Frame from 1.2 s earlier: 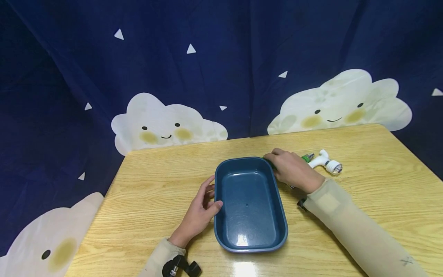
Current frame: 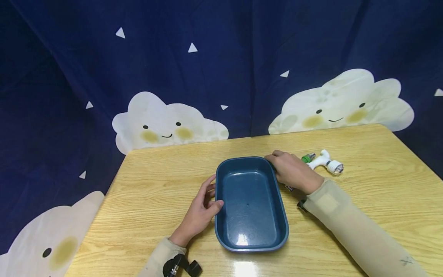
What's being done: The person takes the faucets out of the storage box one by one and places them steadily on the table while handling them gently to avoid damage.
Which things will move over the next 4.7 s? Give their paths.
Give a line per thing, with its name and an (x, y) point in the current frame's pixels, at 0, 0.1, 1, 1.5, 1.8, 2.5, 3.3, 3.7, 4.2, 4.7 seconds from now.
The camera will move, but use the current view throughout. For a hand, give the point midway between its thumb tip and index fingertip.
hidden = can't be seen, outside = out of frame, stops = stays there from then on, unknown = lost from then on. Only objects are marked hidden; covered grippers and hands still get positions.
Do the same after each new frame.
right hand: (267, 165) (267, 165) (270, 168) (275, 171) (275, 170) (275, 169) (274, 169) (273, 169) stops

